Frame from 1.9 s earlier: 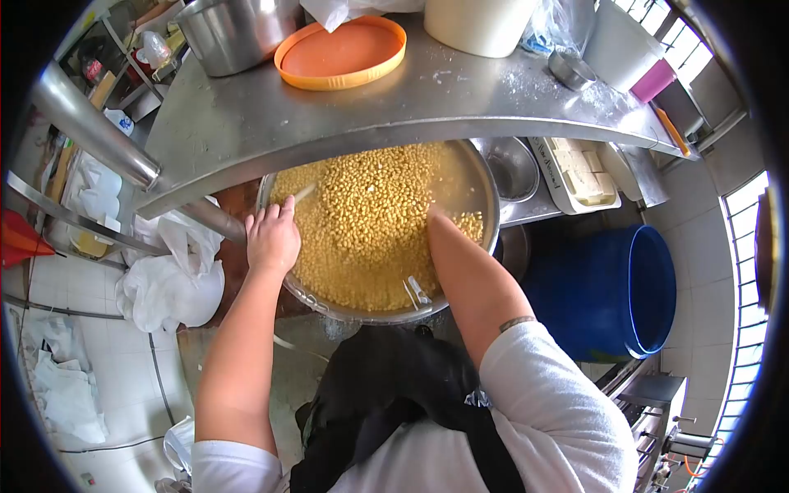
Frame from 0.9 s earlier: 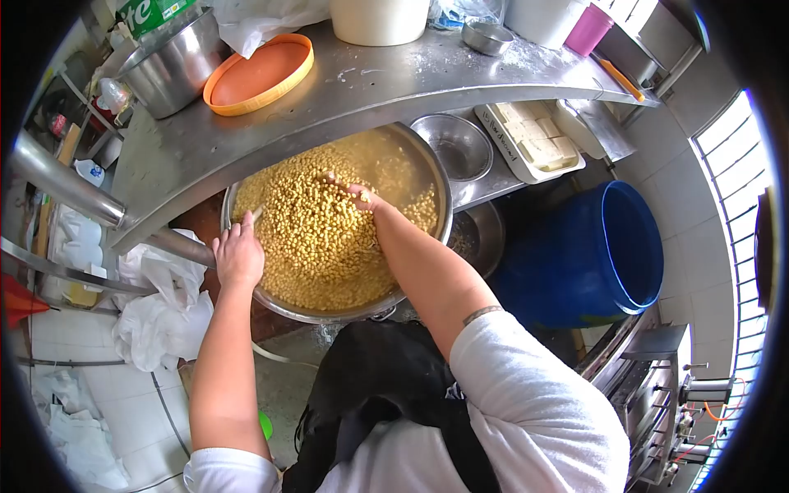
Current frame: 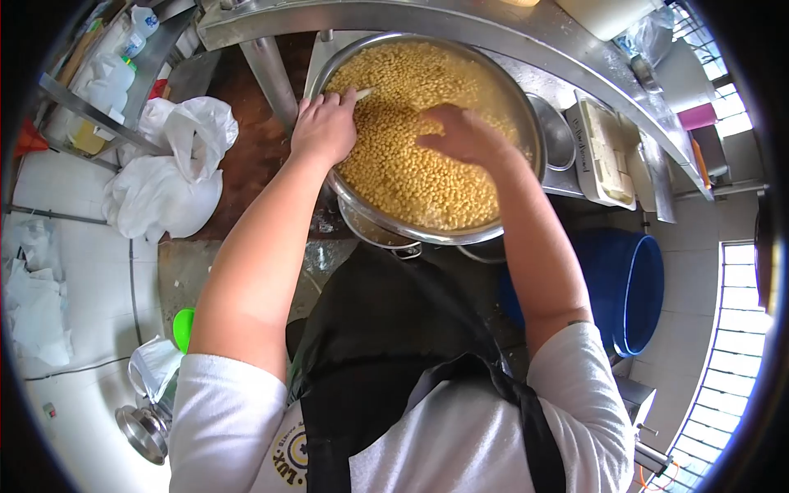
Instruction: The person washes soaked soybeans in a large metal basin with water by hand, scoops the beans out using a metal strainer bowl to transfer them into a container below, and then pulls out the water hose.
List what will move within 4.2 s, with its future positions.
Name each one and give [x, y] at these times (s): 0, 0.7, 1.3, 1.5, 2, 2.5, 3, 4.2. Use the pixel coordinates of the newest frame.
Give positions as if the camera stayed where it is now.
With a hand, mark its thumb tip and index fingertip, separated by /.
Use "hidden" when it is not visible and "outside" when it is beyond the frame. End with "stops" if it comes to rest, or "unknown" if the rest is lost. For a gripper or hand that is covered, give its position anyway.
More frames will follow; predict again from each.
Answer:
right hand: [416, 142]/[420, 116] [400, 174]/[397, 154] [402, 149]/[402, 143] [410, 146]/[408, 142] [415, 154]/[411, 142] [424, 153]/[422, 147] [431, 148]/[431, 151] [527, 129]/[521, 126]

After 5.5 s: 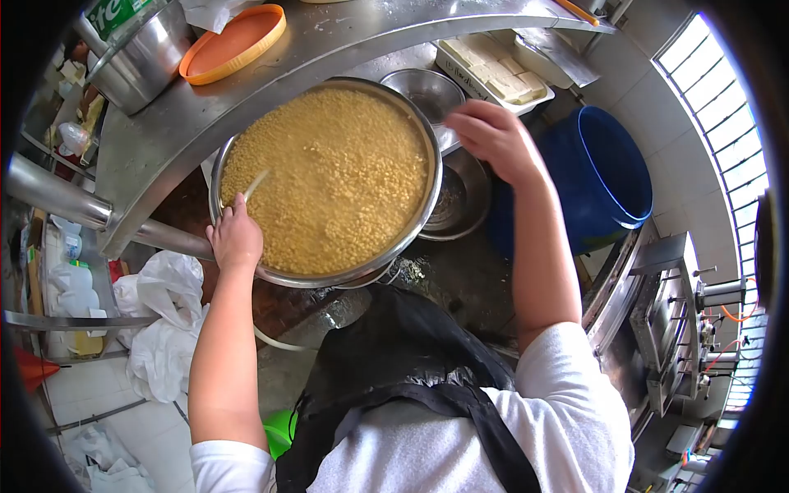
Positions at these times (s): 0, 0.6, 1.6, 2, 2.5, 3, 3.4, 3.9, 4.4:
right hand: [458, 125]/[453, 130] [510, 338]/[507, 336] [416, 161]/[417, 143] [333, 148]/[333, 130] [277, 109]/[276, 97] [272, 111]/[266, 99] [264, 174]/[262, 166] [323, 151]/[324, 150] [361, 143]/[376, 129]

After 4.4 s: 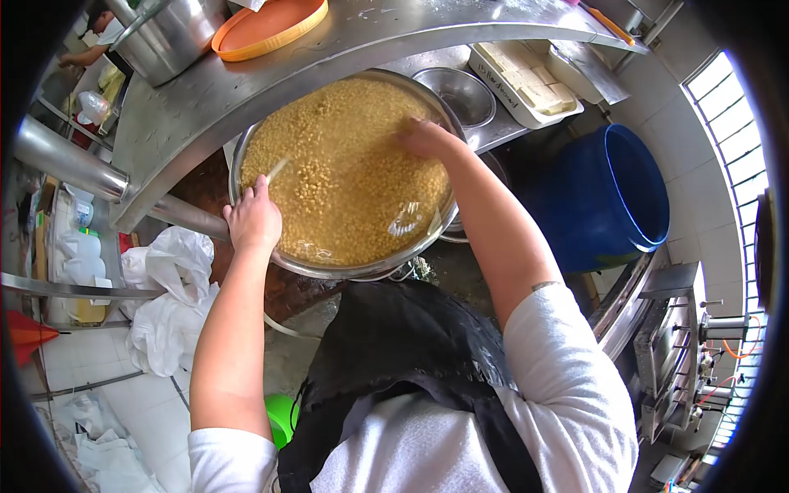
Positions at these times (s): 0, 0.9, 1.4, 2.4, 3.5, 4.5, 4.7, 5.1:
right hand: [392, 137]/[407, 124] [385, 138]/[398, 142] [383, 152]/[396, 157] [369, 170]/[376, 173] [327, 124]/[334, 119] [328, 230]/[331, 220] [331, 223]/[332, 219] [344, 207]/[345, 203]

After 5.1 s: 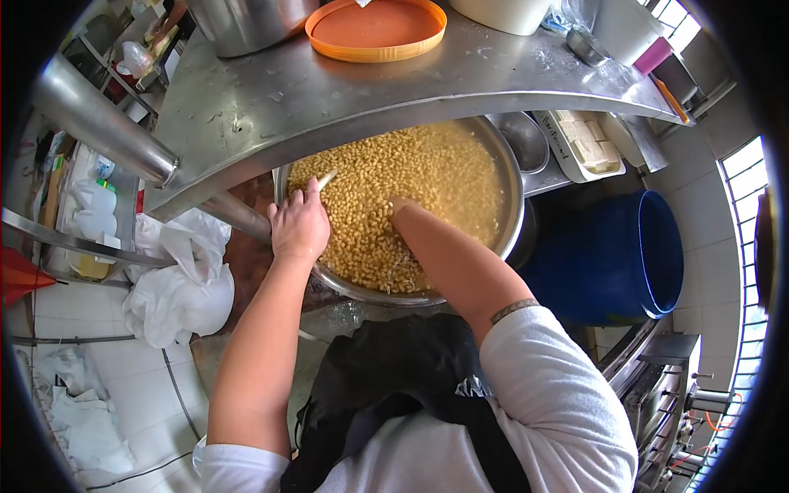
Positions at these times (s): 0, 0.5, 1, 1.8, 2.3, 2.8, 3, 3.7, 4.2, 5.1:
right hand: [387, 227]/[387, 223] [400, 221]/[400, 215] [405, 211]/[400, 201] [405, 201]/[398, 187] [414, 196]/[407, 181] [432, 202]/[425, 188] [434, 204]/[428, 190] [428, 215]/[425, 201] [402, 186]/[400, 174] [431, 137]/[431, 125]

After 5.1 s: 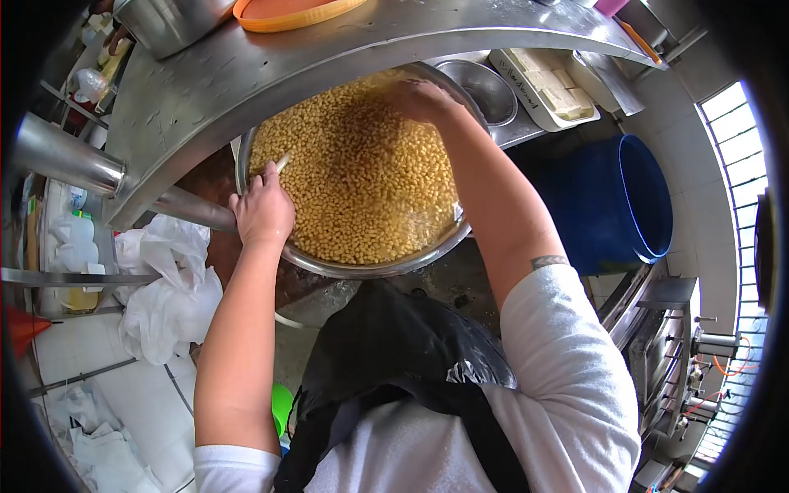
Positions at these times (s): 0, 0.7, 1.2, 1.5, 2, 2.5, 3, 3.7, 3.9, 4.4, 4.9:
left hand: [276, 188]/[268, 165] [276, 187]/[269, 165] [276, 188]/[268, 163] [278, 187]/[269, 164] [284, 188]/[270, 165] [291, 192]/[268, 164] stops
right hand: [390, 101]/[390, 89] [412, 132]/[420, 135] [405, 152]/[415, 158] [398, 152]/[403, 163] [356, 107]/[342, 127] [337, 116]/[348, 118] [332, 203]/[317, 185] [337, 182]/[340, 180] [344, 181]/[342, 177] [359, 174]/[357, 171] [387, 140]/[368, 115]

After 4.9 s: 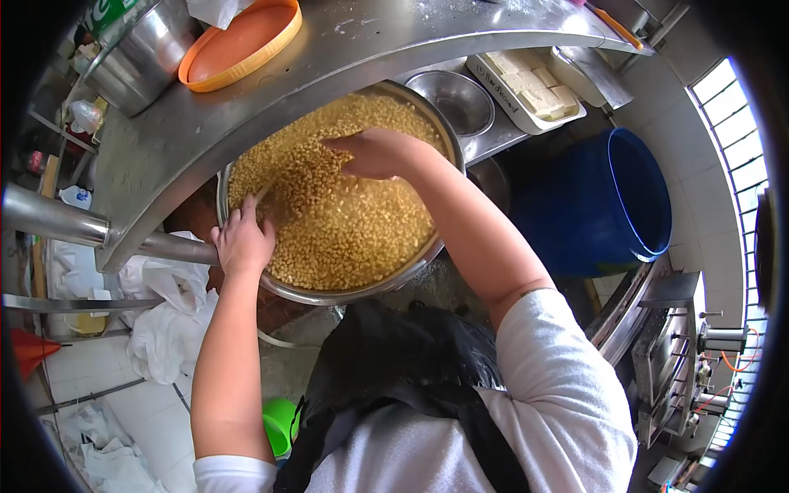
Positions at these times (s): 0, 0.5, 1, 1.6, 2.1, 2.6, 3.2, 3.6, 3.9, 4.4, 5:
metal strainer bowl: [452, 104] [452, 104] [454, 103] [463, 89] [393, 131] [385, 156] [358, 191] [334, 190] [330, 187] [424, 150] [532, 165]
white water hose: [263, 191] [262, 191] [260, 190] [259, 192] [254, 197] [252, 190] [247, 193] [247, 193] [255, 186] [266, 179] [245, 182]
left hand: [267, 220]/[248, 197] [263, 218]/[246, 198] [260, 217]/[243, 198] [257, 221]/[242, 201] [254, 221]/[241, 203] [244, 221]/[237, 199] [243, 223]/[235, 197] [242, 221]/[237, 195] [245, 221]/[241, 195] [248, 221]/[243, 190] [223, 224]/[217, 195]
right hand: [344, 169]/[327, 145] [469, 106]/[497, 99] [469, 130]/[472, 128] [491, 110]/[494, 102] [421, 140]/[413, 88] [412, 174]/[414, 143] [391, 201]/[391, 194] [377, 220]/[376, 211] [373, 222]/[373, 213] [469, 197]/[462, 181] [544, 209]/[541, 194]

